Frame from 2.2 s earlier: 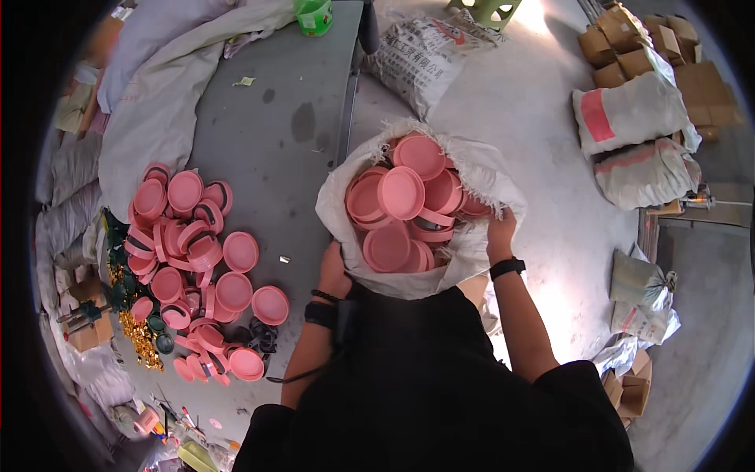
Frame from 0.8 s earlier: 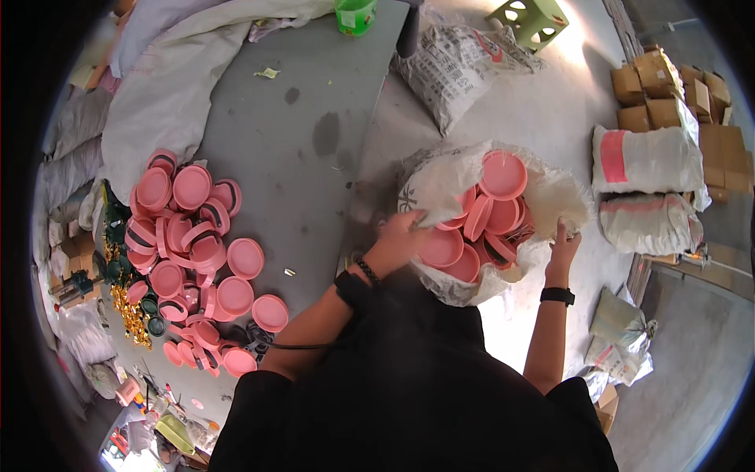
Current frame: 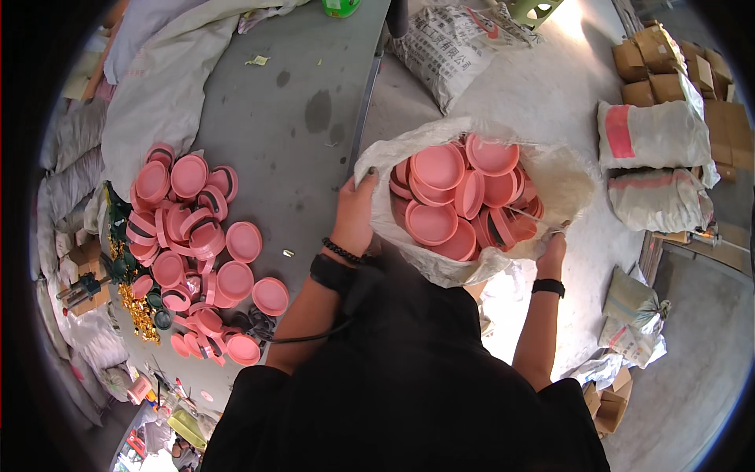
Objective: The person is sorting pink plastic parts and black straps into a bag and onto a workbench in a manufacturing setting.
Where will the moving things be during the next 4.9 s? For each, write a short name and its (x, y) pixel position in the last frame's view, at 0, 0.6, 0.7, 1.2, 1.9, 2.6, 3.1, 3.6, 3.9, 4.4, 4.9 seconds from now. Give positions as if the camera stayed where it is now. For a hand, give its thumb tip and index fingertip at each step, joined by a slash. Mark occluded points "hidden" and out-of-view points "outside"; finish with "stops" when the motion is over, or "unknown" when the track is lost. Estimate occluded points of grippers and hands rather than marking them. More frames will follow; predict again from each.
white woven sack of pink lids: (472, 201) (471, 203) (472, 203) (468, 205) (467, 194) (457, 144) (427, 169) (432, 171) (458, 131) (466, 111) (428, 152)
left hand: (372, 173)/(380, 166) (358, 176)/(367, 170) (358, 175)/(366, 170) (360, 182)/(368, 176) (385, 189)/(400, 192) (379, 71)/(382, 85) (324, 128)/(335, 130) (332, 134)/(343, 139) (349, 39)/(360, 40) (362, 16)/(374, 19) (317, 83)/(325, 87)
right hand: (566, 225)/(552, 222) (630, 224)/(623, 215) (622, 214)/(619, 206) (611, 139)/(615, 128) (541, 193)/(539, 187) (571, 161)/(562, 155) (519, 216)/(533, 211) (528, 212)/(522, 210) (579, 184)/(566, 177) (596, 179)/(589, 174) (536, 178)/(531, 174)

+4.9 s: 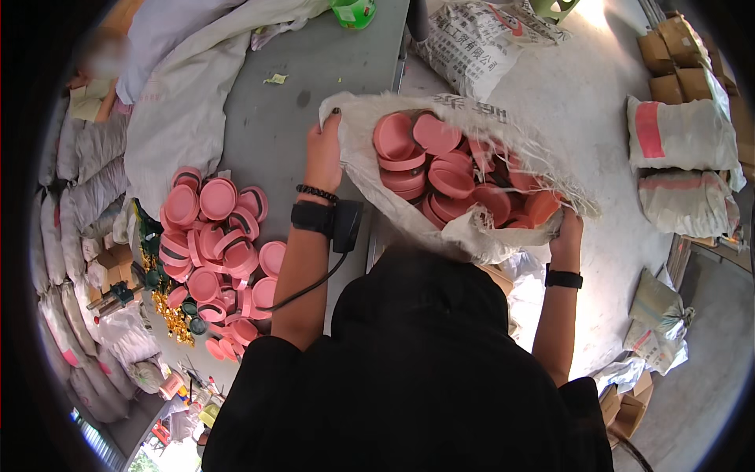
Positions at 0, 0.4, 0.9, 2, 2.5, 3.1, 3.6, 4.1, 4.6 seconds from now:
white woven sack of pink lids: (454, 177) (450, 180) (454, 134) (437, 165) (437, 181) (438, 176) (480, 144) (460, 149) (466, 148)
left hand: (336, 112)/(346, 113) (352, 162)/(346, 157) (359, 242)/(340, 217) (376, 217)/(366, 201) (368, 225)/(371, 215) (381, 240)/(375, 239) (392, 198)/(402, 189) (376, 198)/(381, 193) (388, 206)/(374, 197)
right hand: (564, 198)/(560, 192) (550, 195)/(546, 189) (544, 136)/(540, 136) (531, 180)/(529, 178) (562, 193)/(560, 182) (523, 127)/(517, 115) (603, 106)/(593, 102) (565, 121)/(557, 114) (563, 117)/(556, 110)

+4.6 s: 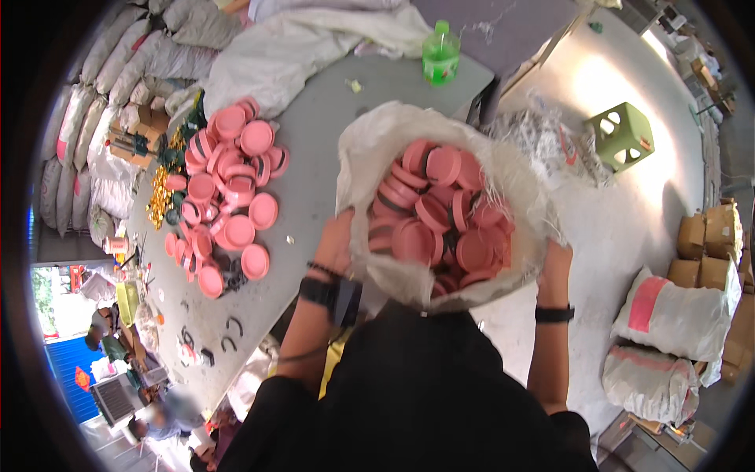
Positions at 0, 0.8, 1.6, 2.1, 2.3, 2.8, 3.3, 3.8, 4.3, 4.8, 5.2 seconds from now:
white woven sack of pink lids: (446, 210) (475, 212) (491, 215) (473, 205) (496, 183) (492, 186) (460, 206) (459, 214) (442, 226) (443, 215) (447, 223)
left hand: (361, 216)/(358, 205) (406, 229)/(407, 236) (423, 182)/(422, 186) (392, 183)/(395, 183) (388, 143)/(391, 142) (385, 148)/(391, 149) (382, 175)/(383, 174) (388, 237)/(362, 210) (364, 272)/(376, 266) (381, 277)/(389, 270) (405, 309)/(407, 297)
right hand: (546, 232)/(546, 225) (558, 247)/(555, 241) (576, 261)/(573, 257) (559, 257)/(554, 251) (603, 244)/(600, 237) (603, 232)/(599, 227) (558, 245)/(556, 238) (523, 287)/(553, 268) (465, 328)/(462, 319) (504, 298)/(521, 304) (500, 220)/(523, 188)

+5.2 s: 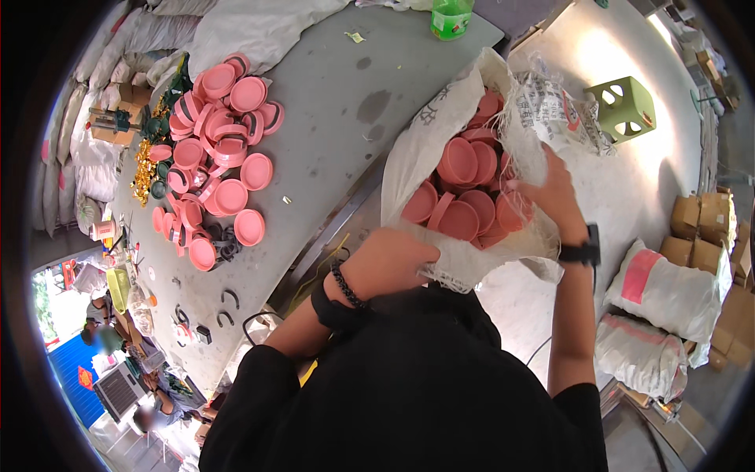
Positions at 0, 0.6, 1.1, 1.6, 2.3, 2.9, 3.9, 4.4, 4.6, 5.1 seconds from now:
white woven sack of pink lids: (470, 183) (471, 205) (482, 208) (471, 159) (444, 195) (425, 205) (382, 204) (394, 213) (391, 198) (442, 178)
handful of pink lids with black straps: hidden hidden hidden hidden (230, 148) (230, 148) (225, 143) (261, 104) (390, 86) (473, 143)
left hand: (424, 275)/(427, 262) (411, 247)/(395, 225) (380, 205)/(394, 204) (381, 147)/(383, 142) (356, 217)/(349, 199) (323, 180)/(329, 164) (353, 223)/(353, 218) (339, 218)/(338, 209) (307, 191)/(302, 179) (399, 244)/(409, 240)
right hand: (518, 183)/(541, 153) (548, 176)/(545, 175) (591, 211)/(593, 204) (570, 186)/(570, 179) (469, 254)/(479, 222) (523, 304)/(516, 297) (238, 158)/(218, 135) (273, 94)/(269, 83) (410, 74)/(398, 66) (488, 158)/(497, 147)

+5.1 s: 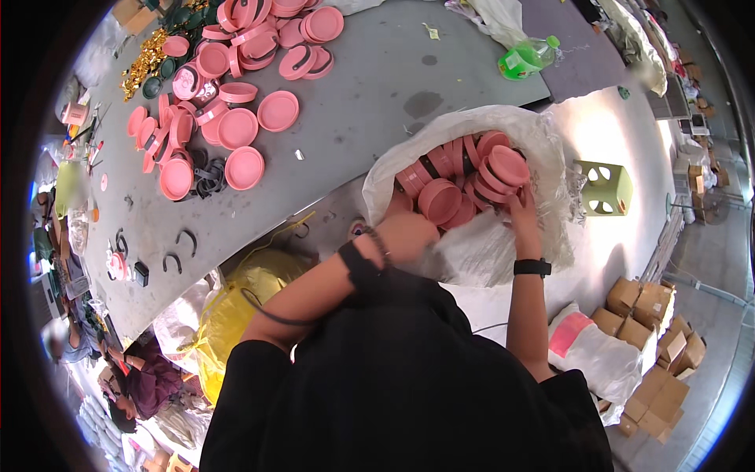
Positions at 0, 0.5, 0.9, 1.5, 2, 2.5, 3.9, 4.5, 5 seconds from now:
white woven sack of pink lids: (472, 195) (432, 211) (407, 213) (412, 213) (407, 216) (399, 213) (457, 197) (415, 215) (415, 215)
pair of pink lids with black straps: (304, 63) (304, 63) (307, 62) (299, 68) (273, 86) (257, 99) (483, 221) hidden hidden
pink round lid: (244, 168) (244, 168) (244, 168) (244, 168) (244, 168) (244, 168) (244, 168) (245, 171) (229, 197)
pink round lid: (278, 111) (278, 111) (278, 111) (278, 111) (278, 111) (278, 111) (278, 111) (285, 129) (256, 115)
left hand: (412, 242)/(420, 240) (364, 273)/(369, 267) (372, 257)/(371, 253) (370, 242)/(374, 234) (372, 262)/(373, 255) (368, 258)/(369, 251) (397, 258)/(410, 256) (269, 164)/(234, 160) (214, 207)/(222, 180)
right hand: (512, 192)/(516, 185) (394, 73)/(398, 59) (302, 62)/(324, 45) (302, 61)/(304, 60) (270, 79)/(270, 77) (261, 96)/(265, 91) (492, 210)/(504, 190) (296, 125)/(302, 100) (266, 112)/(263, 116)

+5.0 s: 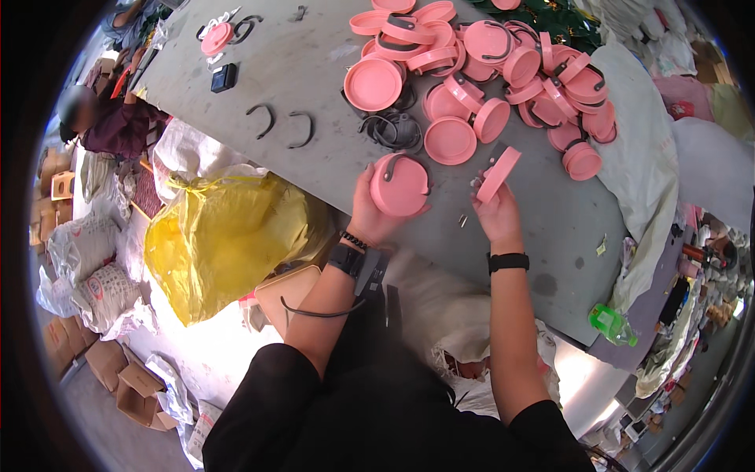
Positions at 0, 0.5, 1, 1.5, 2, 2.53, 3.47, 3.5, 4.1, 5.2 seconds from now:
white woven sack of pink lids: (470, 360) (470, 360) (470, 360) (470, 360) (491, 377) (475, 367) (421, 347) stops
pink round lid: (399, 185) (479, 245) (504, 372) hidden hidden hidden hidden hidden hidden hidden
pink round lid: (498, 175) (503, 263) (503, 399) hidden hidden hidden hidden hidden hidden hidden
pink round lid: (449, 140) (449, 140) (453, 132) (523, 394) (500, 366) (500, 366) hidden hidden hidden hidden
bunch of pink lids with black straps: (549, 100) (549, 100) (549, 100) (549, 100) (549, 100) (549, 100) (565, 104) (566, 104) (571, 133) (593, 362)
left hand: (374, 166)/(408, 158) (469, 219)/(490, 212) (452, 159)/(461, 110) (505, 405)/(543, 376) (473, 373)/(488, 360) (432, 392)/(434, 393) (572, 82)/(576, 66) (572, 81)/(575, 65) (576, 144)/(586, 126) (592, 367)/(601, 345)
right hand: (499, 179)/(490, 169) (514, 253)/(512, 223) (517, 391)/(526, 381) (469, 415)/(481, 410) (455, 447)/(453, 445) (495, 423)/(497, 419) (592, 165)/(579, 155) (592, 164)/(578, 153) (590, 159)/(577, 143) (574, 364)/(594, 357)

